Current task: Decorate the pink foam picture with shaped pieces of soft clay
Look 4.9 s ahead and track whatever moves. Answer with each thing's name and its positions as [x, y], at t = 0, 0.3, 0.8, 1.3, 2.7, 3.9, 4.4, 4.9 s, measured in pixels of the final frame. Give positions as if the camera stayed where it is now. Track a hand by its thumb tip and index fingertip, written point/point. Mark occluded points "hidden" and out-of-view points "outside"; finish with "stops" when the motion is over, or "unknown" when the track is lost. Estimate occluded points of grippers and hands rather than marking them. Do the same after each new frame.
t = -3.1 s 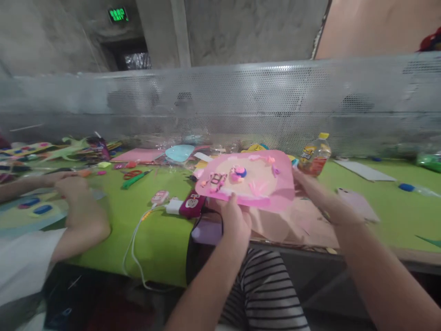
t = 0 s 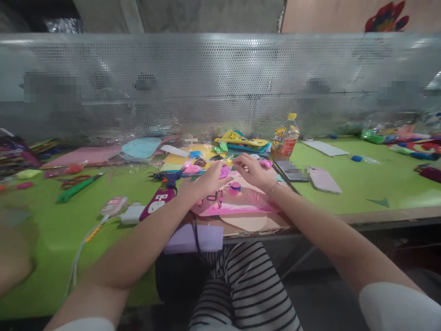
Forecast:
purple clay in plastic bag: [225, 172] [226, 171] [223, 181] [227, 182] [225, 179] [219, 178] stops
left hand: [233, 180]/[230, 168] [234, 176]/[228, 173] [237, 177]/[235, 181] [242, 170]/[240, 180] [234, 168]/[233, 177] [226, 165]/[226, 170] unknown
right hand: [236, 166]/[233, 168] [235, 168]/[234, 170] [232, 178]/[230, 177] [237, 170]/[236, 174] [239, 160]/[238, 167] [237, 162]/[243, 171] [236, 171]/[230, 171] [236, 177]/[230, 176]

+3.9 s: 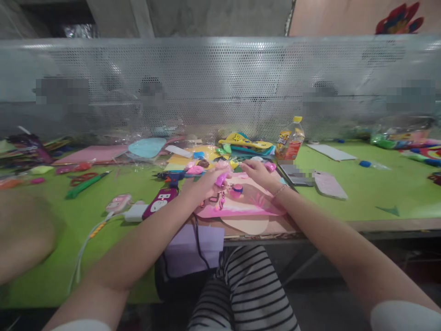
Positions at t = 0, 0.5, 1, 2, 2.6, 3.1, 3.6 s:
purple clay in plastic bag: [222, 179] [222, 182] [223, 182] [200, 177] [197, 173] [201, 177] hidden
right hand: [240, 164]/[246, 173] [239, 172]/[233, 173] [239, 178]/[232, 178] [244, 164]/[244, 161] [242, 160]/[245, 162] [246, 156]/[250, 162] [250, 148]/[254, 153]

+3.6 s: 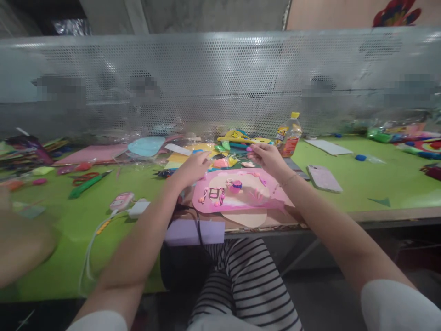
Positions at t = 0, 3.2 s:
left hand: [212, 162]/[213, 155] [212, 274]/[226, 242]
right hand: [248, 145]/[252, 150] [221, 275]/[216, 229]

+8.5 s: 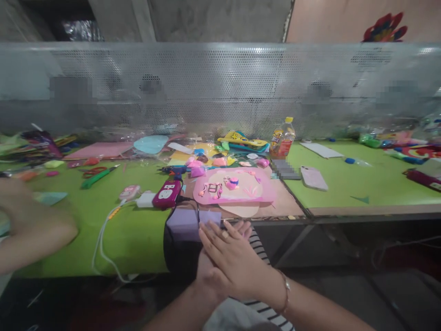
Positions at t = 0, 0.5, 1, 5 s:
right hand: [201, 269]/[195, 230] [204, 276]/[194, 234] [202, 256]/[196, 216] [199, 269]/[192, 228]

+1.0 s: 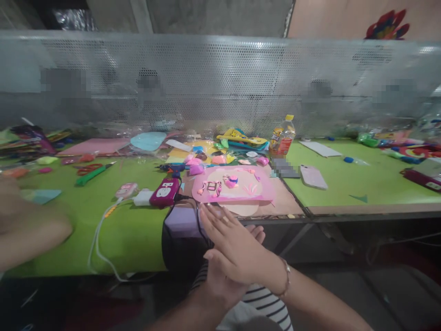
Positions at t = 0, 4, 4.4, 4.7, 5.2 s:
left hand: [226, 231]/[246, 217] [200, 262]/[193, 226] [201, 221]/[219, 206] [206, 203]/[235, 206] [207, 169]/[204, 167]
right hand: [202, 257]/[196, 217] [198, 271]/[192, 228] [206, 262]/[199, 220] [225, 207]/[218, 181] [244, 144]/[244, 156]

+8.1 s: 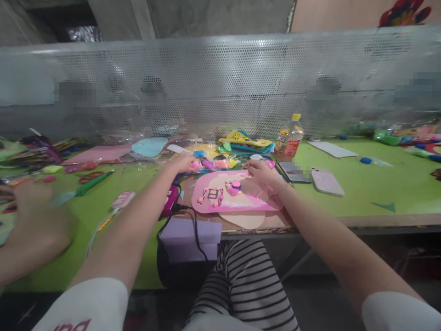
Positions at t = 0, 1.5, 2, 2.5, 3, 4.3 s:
pink clay in plastic bag: [195, 165] [230, 173] [229, 181] stops
left hand: [197, 172]/[193, 167] [236, 175]/[234, 174] [242, 178]/[238, 181] [239, 176]/[234, 182] [240, 171]/[240, 183] [239, 172]/[228, 181]
right hand: [249, 169]/[243, 170] [240, 171]/[237, 170] [237, 178]/[238, 179] [238, 175]/[236, 175] [240, 177]/[241, 178] [238, 181]/[241, 182]

